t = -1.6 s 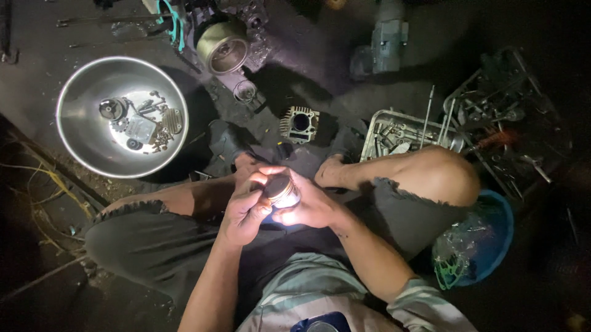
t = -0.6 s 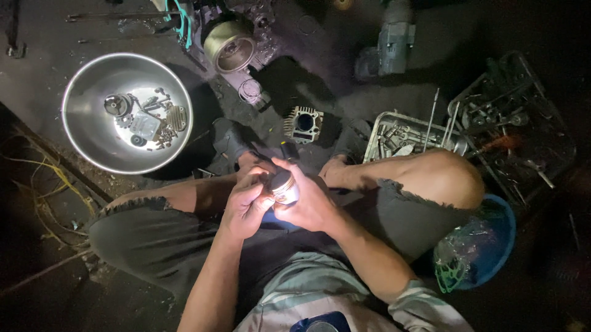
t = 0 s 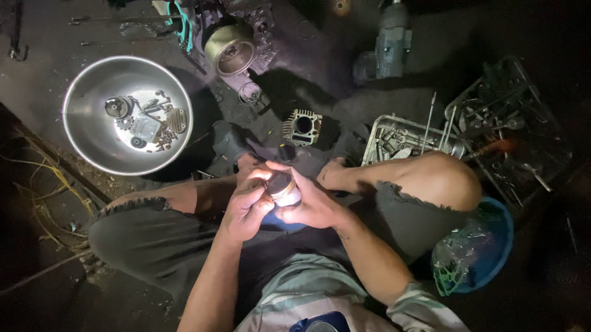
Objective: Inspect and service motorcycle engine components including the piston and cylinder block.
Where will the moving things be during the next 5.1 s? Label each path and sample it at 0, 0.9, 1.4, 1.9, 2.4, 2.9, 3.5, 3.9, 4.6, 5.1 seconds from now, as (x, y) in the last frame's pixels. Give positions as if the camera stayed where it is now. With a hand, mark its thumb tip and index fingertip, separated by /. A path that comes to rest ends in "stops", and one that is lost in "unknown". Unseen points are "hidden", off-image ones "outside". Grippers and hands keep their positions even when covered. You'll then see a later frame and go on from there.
metal piston: (284, 189) (283, 185) (279, 186) (307, 152) (301, 169) (295, 168) (297, 167) (296, 172) (292, 181) (293, 184)
left hand: (274, 197)/(272, 203) (272, 192)/(274, 195) (262, 196)/(268, 203) (301, 200)/(290, 199) (260, 200)/(271, 193) (273, 191)/(281, 185) (272, 186)/(280, 184) (271, 188)/(278, 188) (275, 198)/(280, 201) (279, 196)/(284, 200)
right hand: (282, 212)/(269, 160) (276, 205)/(276, 162) (275, 195)/(277, 163) (284, 148)/(284, 140) (294, 192)/(303, 152) (304, 166)/(293, 160) (311, 161)/(299, 159) (304, 154)/(293, 175) (280, 210)/(279, 163) (293, 204)/(282, 165)

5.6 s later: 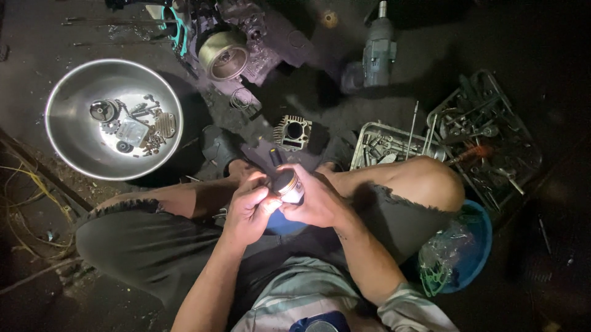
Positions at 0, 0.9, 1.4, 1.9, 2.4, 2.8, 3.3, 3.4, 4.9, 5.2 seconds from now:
metal piston: (288, 186) (282, 187) (286, 187) (282, 186) (284, 191) (283, 189) (283, 190) (281, 187) (291, 184) (301, 194)
right hand: (278, 208)/(275, 168) (278, 203)/(278, 166) (272, 210)/(274, 164) (275, 196)/(280, 162) (277, 209)/(268, 164) (275, 212)/(274, 159) (278, 203)/(280, 161) (276, 198)/(283, 159) (279, 196)/(284, 158) (300, 223)/(277, 161)

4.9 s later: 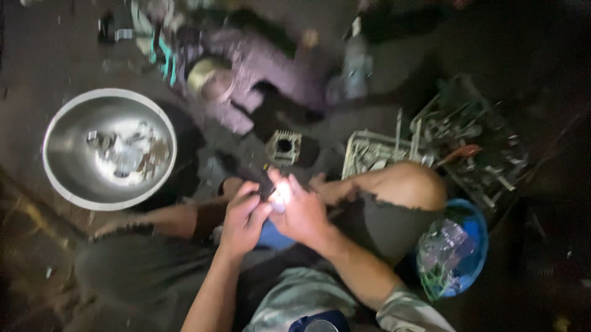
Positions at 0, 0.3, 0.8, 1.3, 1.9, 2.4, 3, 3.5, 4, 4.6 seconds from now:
metal piston: (280, 196) (287, 203) (294, 190) (289, 186) (283, 186) (284, 192) (283, 186) (285, 185) (282, 185) (287, 186)
left hand: (268, 202)/(264, 212) (271, 214)/(265, 222) (277, 199)/(273, 207) (278, 197)/(277, 205) (273, 192)/(267, 204) (270, 200)/(279, 207) (265, 190)/(270, 197) (271, 184)/(271, 192) (277, 180)/(280, 186) (273, 190)/(277, 199)
right hand: (269, 209)/(271, 172) (287, 230)/(262, 173) (290, 221)/(286, 152) (289, 217)/(279, 154) (285, 218)/(271, 159) (280, 220)/(262, 168) (282, 220)/(274, 156) (297, 220)/(280, 155) (290, 215)/(271, 165) (292, 218)/(271, 168)

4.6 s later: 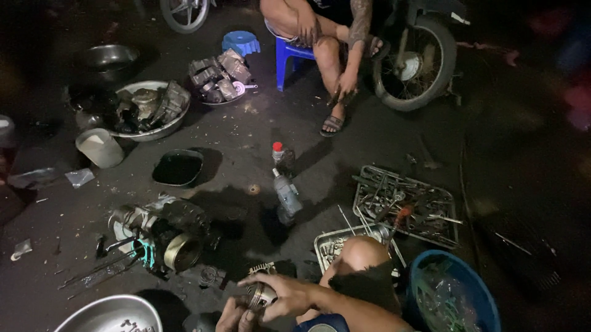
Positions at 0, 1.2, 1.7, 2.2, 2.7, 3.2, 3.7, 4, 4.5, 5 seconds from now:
metal piston: (260, 296) hidden (234, 307) (229, 294) (236, 293) (235, 294) (234, 298) (236, 297) (236, 297) (240, 293)

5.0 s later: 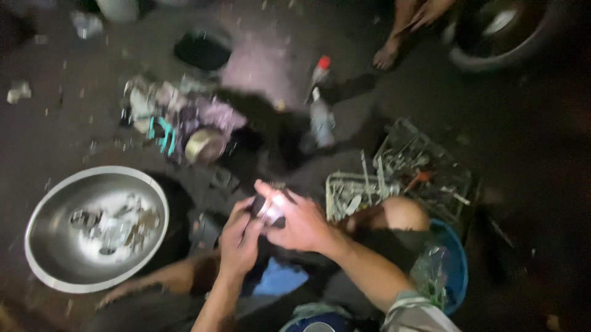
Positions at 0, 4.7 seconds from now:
metal piston: (270, 208) (285, 210)
left hand: (257, 219)/(261, 215) (276, 313)/(285, 312)
right hand: (266, 226)/(259, 181) (286, 208)/(269, 198)

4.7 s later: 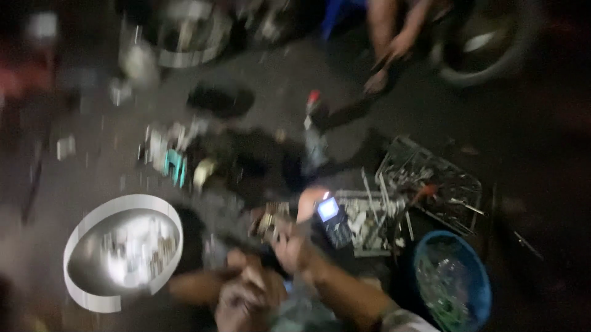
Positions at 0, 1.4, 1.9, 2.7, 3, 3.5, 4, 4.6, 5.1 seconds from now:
metal piston: (272, 227) (328, 174) (328, 173) (333, 173) (334, 173) (352, 176) (278, 239) (261, 249) (253, 249)
thin metal scraper piece: hidden hidden hidden hidden hidden (278, 233) (274, 258) (262, 270) (248, 266)
left hand: (243, 305)/(254, 306) (322, 234)/(320, 240) (318, 227)/(315, 231) (318, 226)/(312, 222) (303, 228)/(305, 231) (273, 240)/(283, 247) (270, 270)/(274, 260) (258, 272)/(264, 274) (240, 276)/(250, 275)
right hand: (272, 225)/(257, 217) (336, 168)/(331, 170) (333, 161)/(329, 168) (340, 161)/(331, 169) (342, 162)/(326, 171) (364, 169)/(343, 172) (281, 247)/(278, 227) (262, 254)/(261, 235) (257, 264)/(249, 236)

